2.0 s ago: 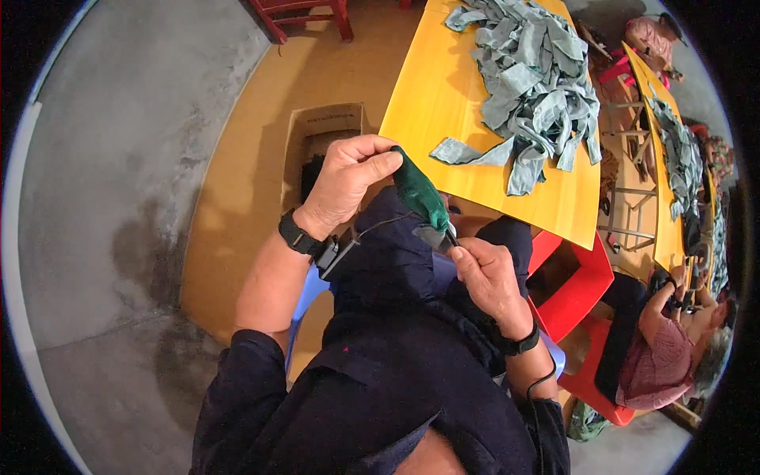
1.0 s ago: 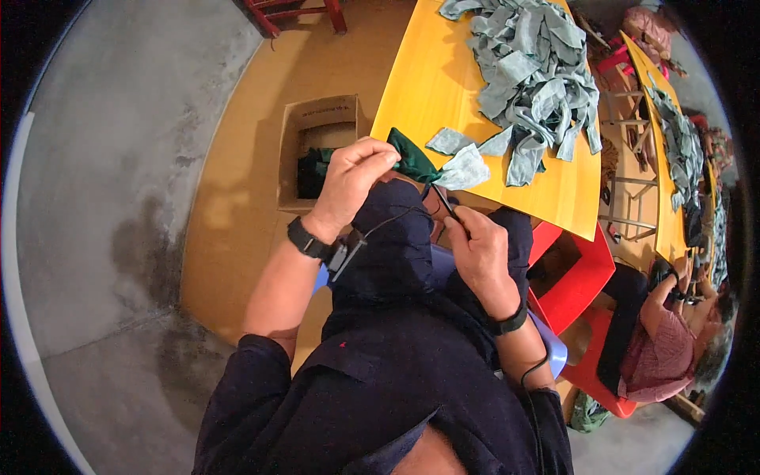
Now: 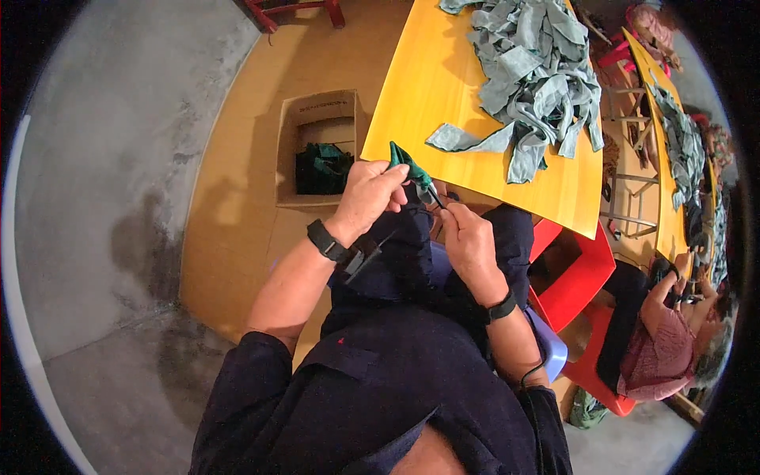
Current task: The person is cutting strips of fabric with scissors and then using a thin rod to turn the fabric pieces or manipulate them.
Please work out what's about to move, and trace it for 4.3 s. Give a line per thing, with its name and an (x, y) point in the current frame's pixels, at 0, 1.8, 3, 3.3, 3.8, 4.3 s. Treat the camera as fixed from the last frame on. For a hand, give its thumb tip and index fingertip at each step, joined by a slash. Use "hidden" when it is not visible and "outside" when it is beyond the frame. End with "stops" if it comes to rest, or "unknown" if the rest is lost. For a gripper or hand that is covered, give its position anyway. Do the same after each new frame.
green velvet and gray fabric piece: (411, 169) (413, 192) (399, 235) (402, 236) (413, 252) (411, 227)
thin black rod: (436, 198) (438, 227) (437, 249) (437, 252) (448, 260) (441, 251)
left hand: (405, 167)/(407, 184) (382, 177)/(379, 166) (376, 190)/(391, 171) (385, 186)/(396, 185) (397, 193)/(381, 226) (410, 172)/(420, 171)
right hand: (444, 215)/(448, 213) (452, 241)/(441, 246) (443, 263)/(445, 264) (439, 264)/(440, 263) (451, 270)/(452, 270) (449, 257)/(441, 266)

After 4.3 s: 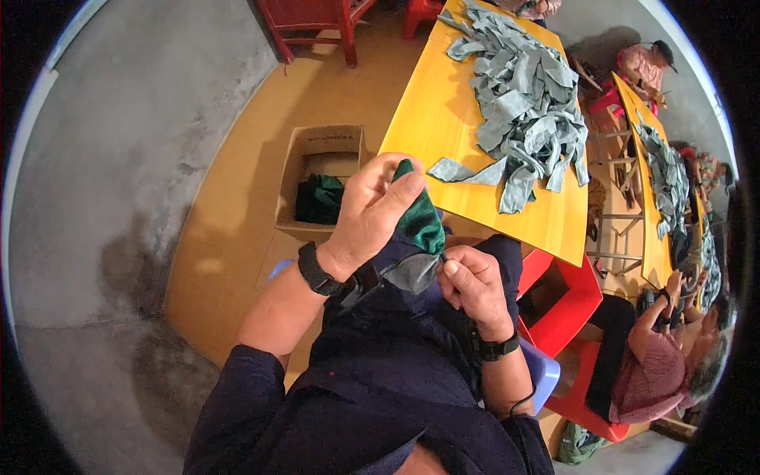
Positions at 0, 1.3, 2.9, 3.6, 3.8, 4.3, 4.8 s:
green velvet and gray fabric piece: (419, 226) (411, 217) (403, 223) (409, 199) (408, 200) (409, 210) (413, 205)
thin black rod: (442, 258) (439, 252) (435, 252) (438, 230) (435, 238) (436, 244) (441, 237)
left hand: (423, 175)/(429, 180) (394, 170)/(404, 162) (387, 171)/(399, 175) (393, 157)/(402, 170) (388, 158)/(396, 169) (396, 176)/(404, 183) (401, 175)/(411, 180)
right hand: (449, 263)/(441, 273) (443, 261)/(440, 274) (436, 264)/(439, 263) (440, 239)/(440, 257) (442, 250)/(442, 265) (441, 257)/(439, 264) (442, 249)/(444, 263)

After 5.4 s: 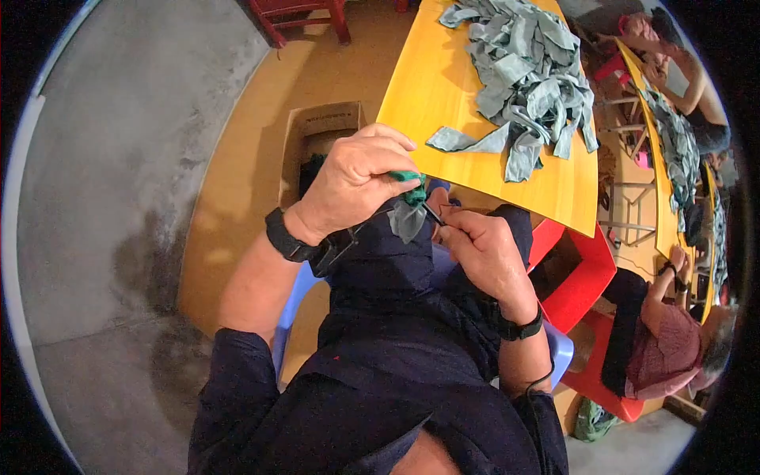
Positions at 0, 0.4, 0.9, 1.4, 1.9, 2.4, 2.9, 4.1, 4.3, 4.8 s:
green velvet and gray fabric piece: (410, 197) (381, 165) (420, 155) (437, 165) (433, 157) (431, 157) (428, 159) stops
thin black rod: (432, 214) (440, 216) (466, 157) (460, 165) (439, 157) (438, 151) (426, 157) (441, 160) (433, 157) (441, 159)
left hand: (410, 181)/(410, 172) (366, 122)/(374, 120) (395, 97)/(410, 103) (421, 189)/(423, 197) (417, 185)/(421, 196) (416, 187)/(424, 188) (410, 187)/(417, 192) stops
right hand: (443, 234)/(446, 234) (460, 256)/(466, 248) (434, 214)/(430, 207) (434, 188)/(436, 198) (423, 193)/(423, 195) (424, 186)/(422, 185) (423, 192)/(424, 190) (420, 195)/(418, 198) stops

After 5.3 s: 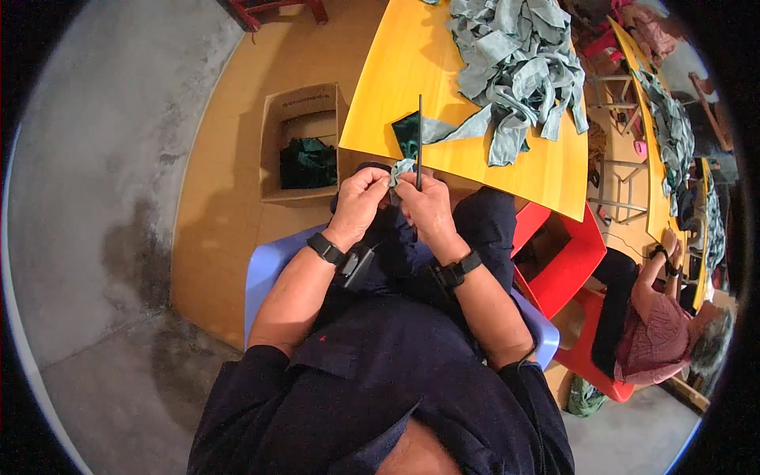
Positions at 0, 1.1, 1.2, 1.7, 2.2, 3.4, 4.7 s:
thin black rod: (419, 145) (422, 157) (439, 143) (407, 149) (412, 145) (387, 158) (406, 136)

